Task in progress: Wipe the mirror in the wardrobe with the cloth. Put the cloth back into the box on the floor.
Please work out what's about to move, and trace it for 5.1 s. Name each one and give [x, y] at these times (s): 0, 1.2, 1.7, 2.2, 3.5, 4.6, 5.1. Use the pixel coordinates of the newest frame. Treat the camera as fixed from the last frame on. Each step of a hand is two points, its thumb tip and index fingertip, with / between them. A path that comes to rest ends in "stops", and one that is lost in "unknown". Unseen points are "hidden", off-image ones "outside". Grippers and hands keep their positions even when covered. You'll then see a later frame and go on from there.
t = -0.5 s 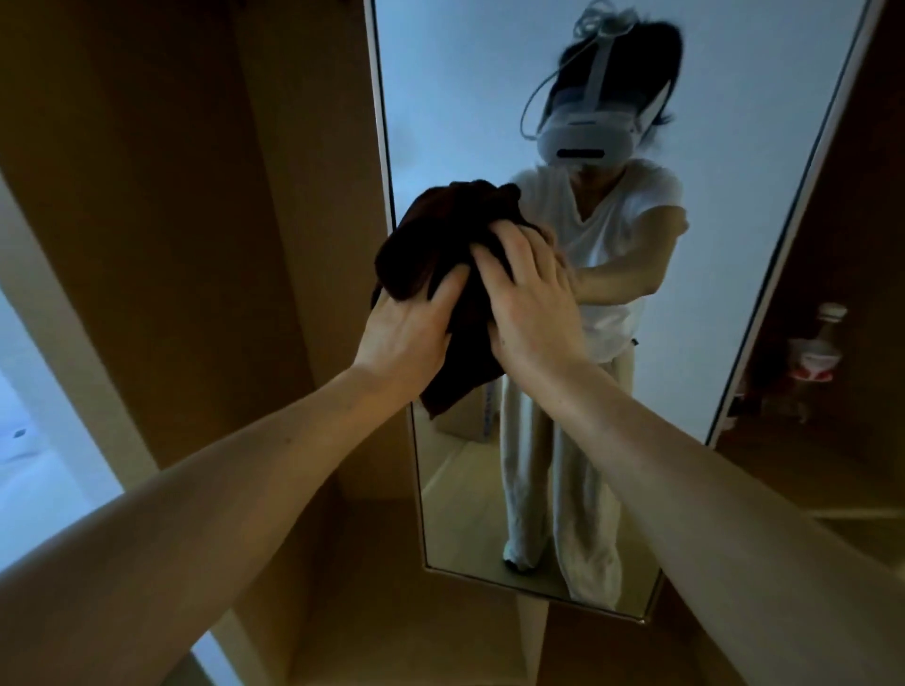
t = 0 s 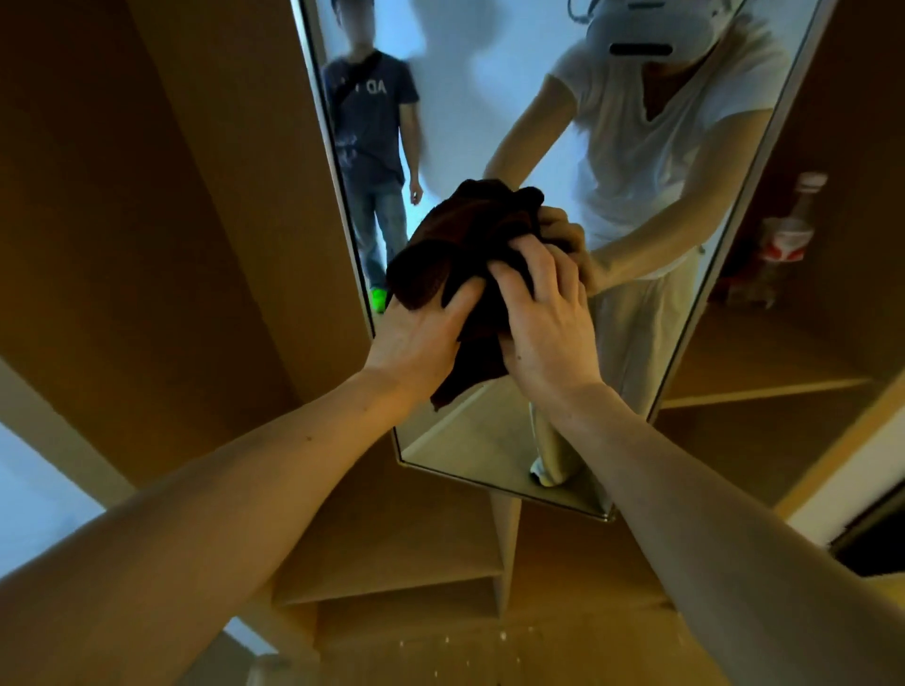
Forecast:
dark brown cloth: [467, 269] [557, 461] [610, 398] [613, 382] [553, 538] [601, 651] hidden
left hand: [467, 328]/[481, 272] [596, 490]/[573, 449] [612, 431]/[619, 390] [653, 429]/[590, 366] [558, 533]/[568, 497] [602, 645]/[651, 537] unknown
right hand: [500, 320]/[497, 259] [586, 501]/[597, 466] [629, 428]/[642, 398] [636, 416]/[646, 387] [566, 529]/[565, 500] [653, 602]/[625, 505] unknown

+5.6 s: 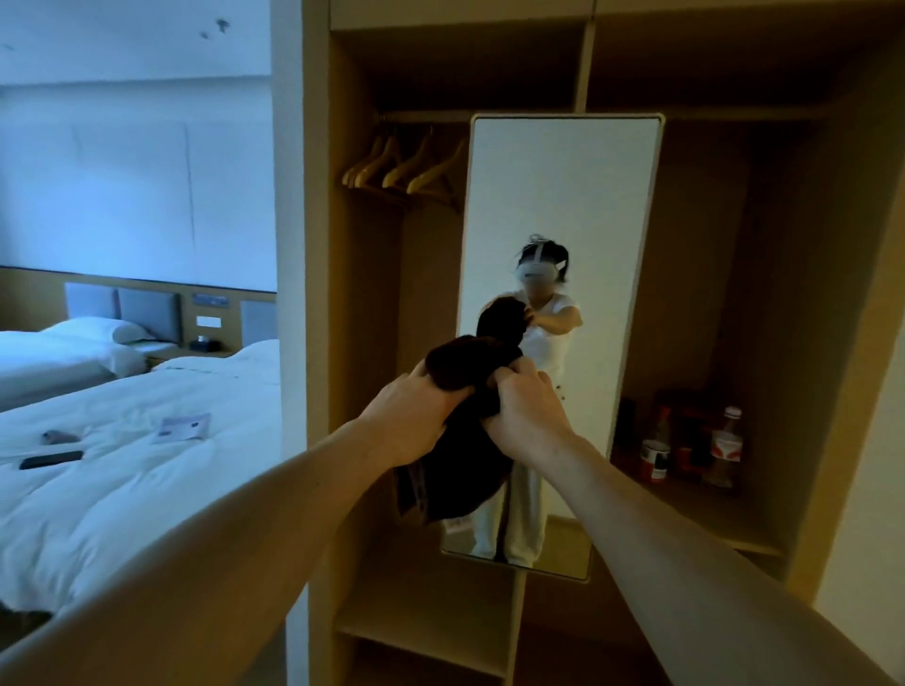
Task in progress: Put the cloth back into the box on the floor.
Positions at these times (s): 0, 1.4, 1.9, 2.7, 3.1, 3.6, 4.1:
dark brown cloth: [455, 427] outside outside hidden hidden hidden hidden
left hand: [454, 416]/[482, 382] outside outside unknown
right hand: [489, 402]/[487, 380] outside outside unknown

